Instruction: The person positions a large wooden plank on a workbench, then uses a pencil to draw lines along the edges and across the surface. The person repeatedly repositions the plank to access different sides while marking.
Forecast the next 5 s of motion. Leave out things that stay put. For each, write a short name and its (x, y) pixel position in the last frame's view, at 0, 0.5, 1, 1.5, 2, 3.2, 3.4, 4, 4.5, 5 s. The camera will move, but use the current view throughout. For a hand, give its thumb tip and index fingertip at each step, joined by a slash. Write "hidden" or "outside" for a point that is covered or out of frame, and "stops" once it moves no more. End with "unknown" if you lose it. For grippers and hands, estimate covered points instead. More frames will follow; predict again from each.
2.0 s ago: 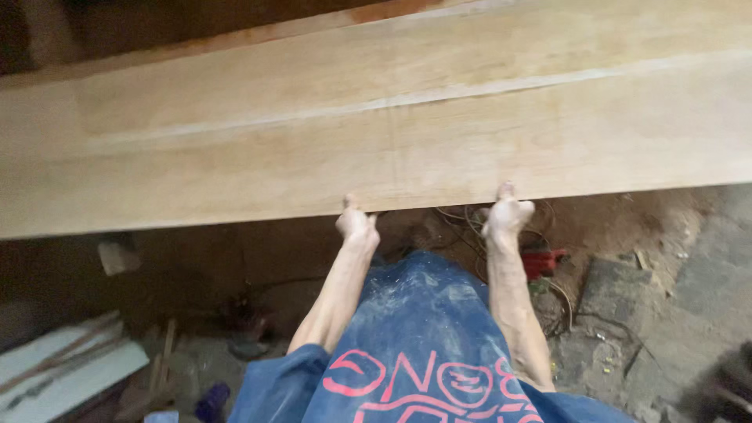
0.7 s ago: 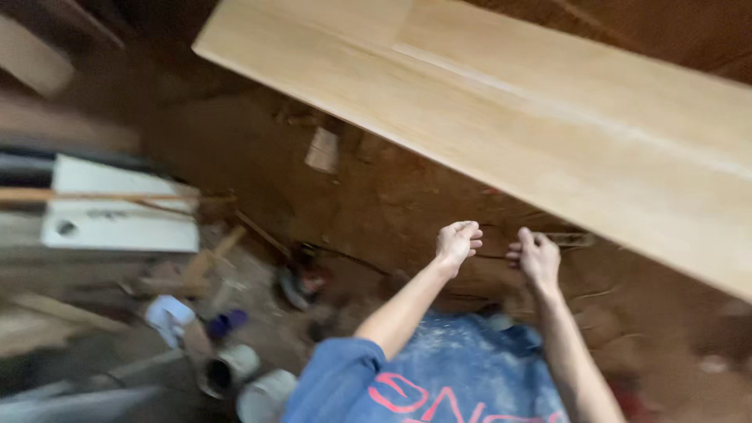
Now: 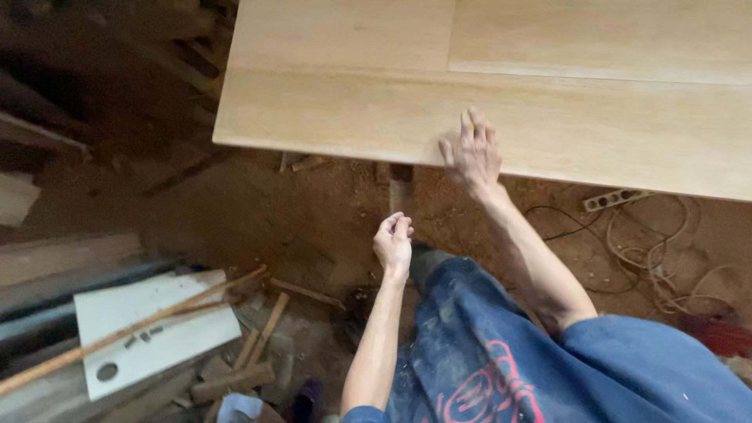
large pale wooden plank: (552, 88) (552, 88) (552, 88) (418, 81) (442, 73) (489, 80) (542, 75) (381, 77) (367, 70) (381, 70)
left hand: (404, 220)/(402, 215) (339, 165)/(340, 163) (301, 112)/(301, 106) (240, 105)/(235, 120) (290, 103)/(283, 113) (322, 91)/(325, 75) (336, 72)/(339, 56) (327, 0)/outside (323, 5)/outside (322, 8)/outside
right hand: (444, 143)/(467, 115) (415, 67)/(453, 46) (412, 136)/(447, 125) (433, 146)/(463, 185) (517, 133)/(542, 177) (347, 140)/(371, 161) (341, 140)/(369, 162) (306, 137)/(326, 159) (294, 127)/(312, 138) (293, 125)/(309, 135)

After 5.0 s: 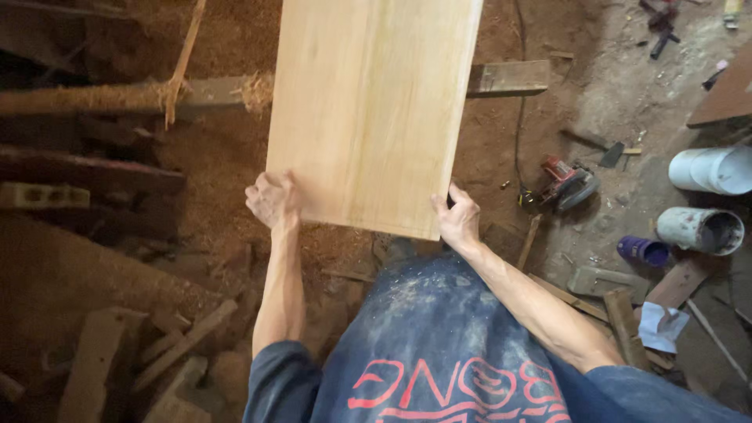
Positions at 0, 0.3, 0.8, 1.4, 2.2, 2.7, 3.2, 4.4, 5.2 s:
large pale wooden plank: (374, 94) (375, 50) outside outside outside outside outside outside outside
left hand: (288, 173)/(261, 177) (304, 170)/(268, 166) (541, 81)/(536, 67) outside outside outside outside outside outside
right hand: (432, 197)/(440, 181) (439, 189)/(445, 178) (549, 122)/(542, 120) (658, 3)/(644, 10) outside outside outside outside outside

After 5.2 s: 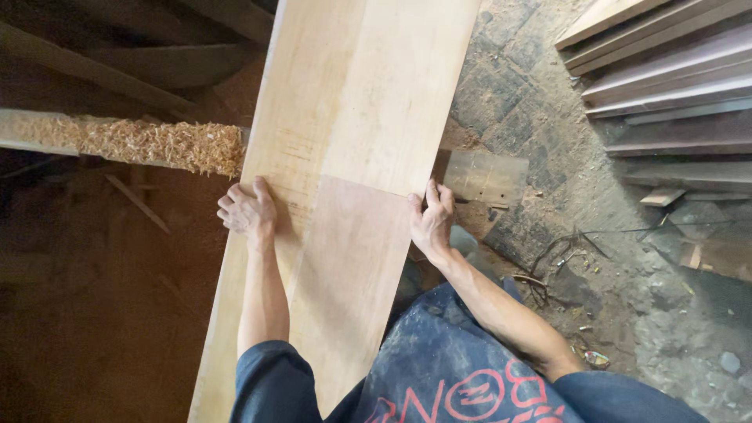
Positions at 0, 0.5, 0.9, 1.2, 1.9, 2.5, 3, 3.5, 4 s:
large pale wooden plank: (329, 241) (329, 212) (329, 212) (329, 212) (329, 212) (329, 212) (393, 24) (379, 14) (376, 23)
left hand: (259, 180)/(234, 187) (402, 151)/(366, 129) (458, 79)/(436, 58) (465, 68)/(439, 52) outside outside outside outside outside
right hand: (410, 196)/(430, 178) (458, 151)/(463, 146) (581, 92)/(575, 91) (635, 43)/(628, 45) outside outside outside outside outside

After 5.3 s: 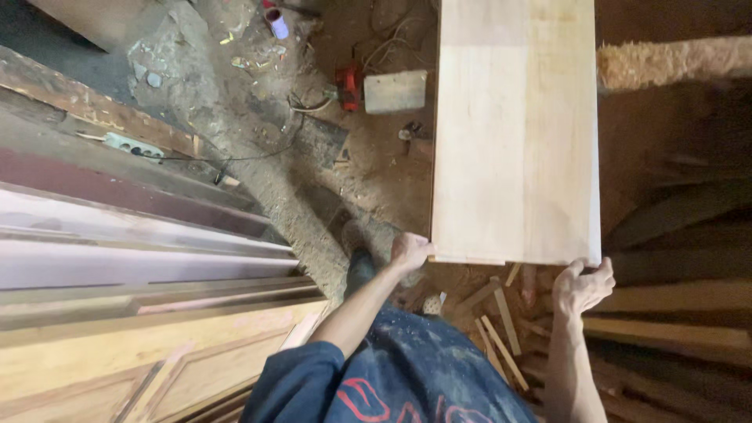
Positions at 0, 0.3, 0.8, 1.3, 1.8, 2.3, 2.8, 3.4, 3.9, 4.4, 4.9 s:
large pale wooden plank: (517, 106) (569, 44) (569, 44) (569, 44) (569, 44) (569, 44) (569, 44) (569, 44) outside outside outside
left hand: (435, 247)/(424, 255) (392, 210)/(388, 213) (321, 123)/(324, 126) (290, 18)/(293, 24) outside outside outside outside outside outside outside
right hand: (584, 261)/(610, 262) (459, 186)/(480, 173) (420, 73)/(459, 72) outside outside outside outside outside outside outside outside

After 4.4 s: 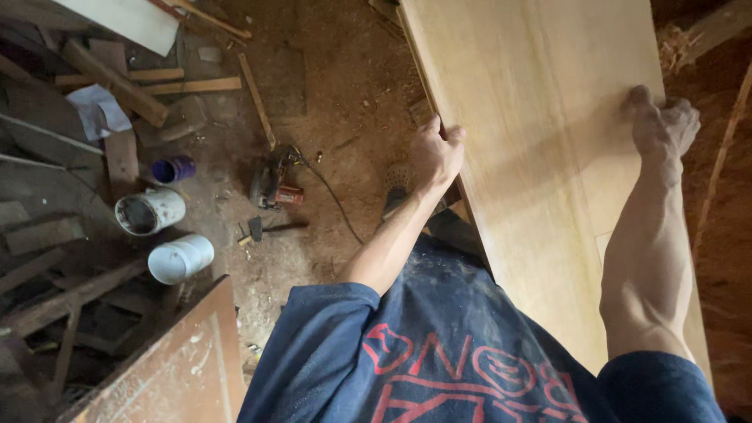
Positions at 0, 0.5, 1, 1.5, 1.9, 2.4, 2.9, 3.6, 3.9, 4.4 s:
large pale wooden plank: (564, 200) (564, 187) (561, 195) (565, 243) (565, 243) (565, 243) (562, 234) (556, 218) (554, 214) (562, 217)
left hand: (459, 130)/(438, 118) (457, 129)/(437, 118) (455, 133)/(436, 119) (560, 150)/(569, 112) (629, 148)/(646, 109) (637, 145)/(650, 106) (662, 130)/(667, 111) (677, 122)/(672, 111) stops
right hand: (635, 92)/(672, 106) (635, 96)/(665, 106) (630, 98)/(667, 109) (569, 163)/(609, 150) (626, 181)/(663, 177) (627, 176)/(654, 174) (664, 168)/(672, 169) (651, 172)/(660, 170) (642, 177)/(650, 176) (655, 169)/(671, 164)

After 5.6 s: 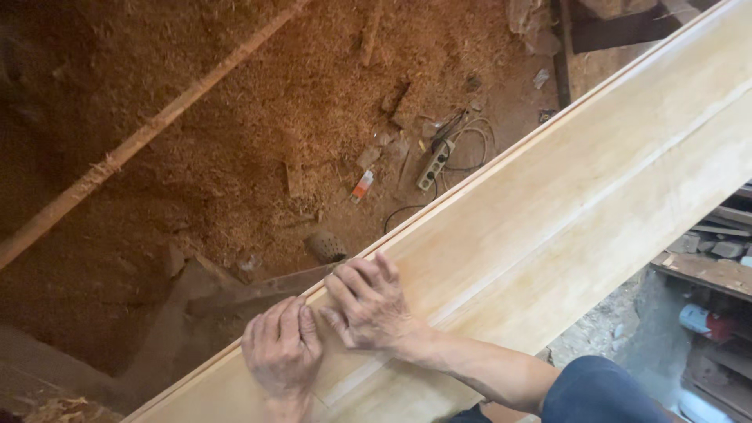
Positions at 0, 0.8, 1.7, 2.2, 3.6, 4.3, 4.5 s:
large pale wooden plank: (529, 258) (293, 420) outside outside outside outside outside
left hand: (305, 305)/(298, 297) outside outside outside outside outside outside
right hand: (324, 308)/(328, 276) outside outside outside outside outside (192, 402)/(186, 393)

